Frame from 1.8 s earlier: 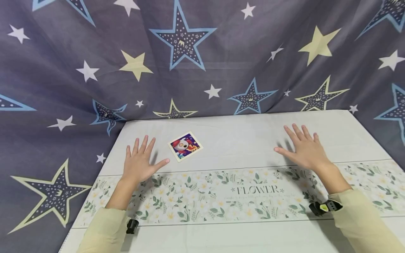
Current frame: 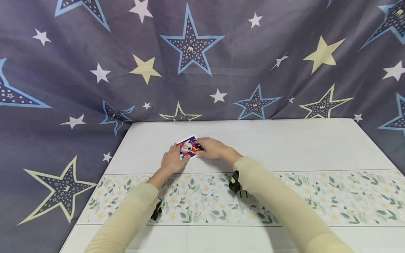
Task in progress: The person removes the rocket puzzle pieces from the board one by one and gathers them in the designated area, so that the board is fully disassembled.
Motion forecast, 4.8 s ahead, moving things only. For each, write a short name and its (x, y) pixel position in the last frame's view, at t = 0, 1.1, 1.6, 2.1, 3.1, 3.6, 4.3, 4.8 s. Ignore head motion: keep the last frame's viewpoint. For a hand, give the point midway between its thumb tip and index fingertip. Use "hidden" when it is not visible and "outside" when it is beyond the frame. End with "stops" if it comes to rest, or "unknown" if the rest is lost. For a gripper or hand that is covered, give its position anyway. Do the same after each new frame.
square wooden puzzle board: (189, 148) (194, 149) (201, 150) (207, 153) (218, 162) (221, 167) (224, 175) (224, 181)
left hand: (180, 149) (186, 149) (191, 150) (198, 153) (208, 161) (210, 166) (212, 174) (211, 180)
right hand: (192, 148) (193, 148) (200, 150) (207, 153) (221, 162) (224, 168) (227, 177) (228, 182)

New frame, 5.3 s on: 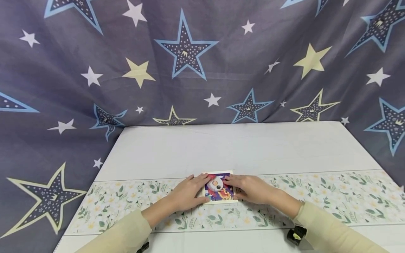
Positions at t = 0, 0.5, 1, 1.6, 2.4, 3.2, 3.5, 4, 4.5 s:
right hand: (224, 189) (224, 184) (221, 180) (221, 178) stops

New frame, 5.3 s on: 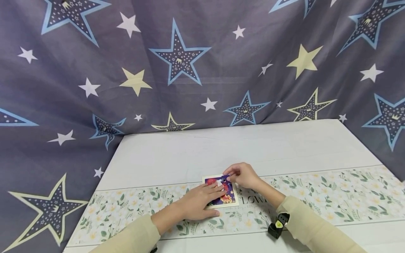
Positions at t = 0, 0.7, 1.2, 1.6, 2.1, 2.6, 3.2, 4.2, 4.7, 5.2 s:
dark purple corner puzzle piece: (229, 177) (242, 177) (258, 176) (268, 175) (269, 173) (270, 174) hidden (271, 174) stops
right hand: (223, 176) (237, 174) (253, 172) (261, 171) (263, 169) (264, 169) (252, 168) (219, 180) stops

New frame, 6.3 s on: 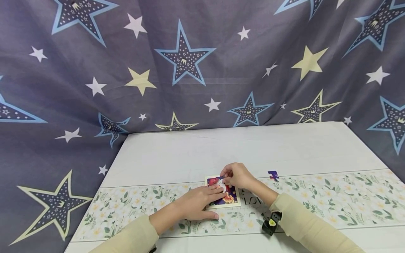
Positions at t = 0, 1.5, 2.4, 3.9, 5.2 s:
purple, red and white edge puzzle piece: (222, 180) (234, 177) (255, 175) hidden (258, 175)
right hand: (218, 178) (233, 174) (253, 171) (227, 175) (219, 182)

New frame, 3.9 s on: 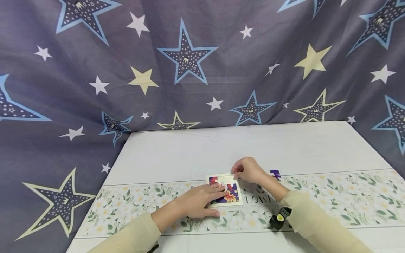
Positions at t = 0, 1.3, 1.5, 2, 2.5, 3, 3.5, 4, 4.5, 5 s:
red and purple corner puzzle piece: (213, 181) (213, 181) (213, 181) (213, 181) (213, 180) (213, 180) (213, 180) (219, 173) (231, 173) (239, 172)
right hand: (229, 174) (221, 181) (218, 180) (212, 179) (211, 178) (209, 178) (209, 177) (214, 170) (227, 170) (234, 170)

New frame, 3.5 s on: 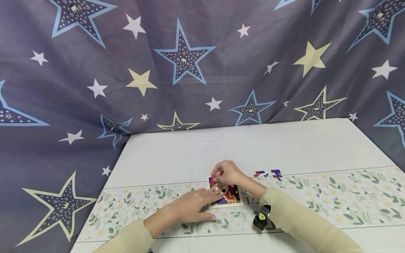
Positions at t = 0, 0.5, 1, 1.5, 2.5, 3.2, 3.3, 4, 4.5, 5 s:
red and purple corner puzzle piece: (214, 181) (220, 173) (232, 173) (239, 172) (246, 174) hidden hidden hidden hidden hidden
right hand: (210, 178) (215, 171) (228, 171) (235, 170) (240, 172) (228, 188) stops

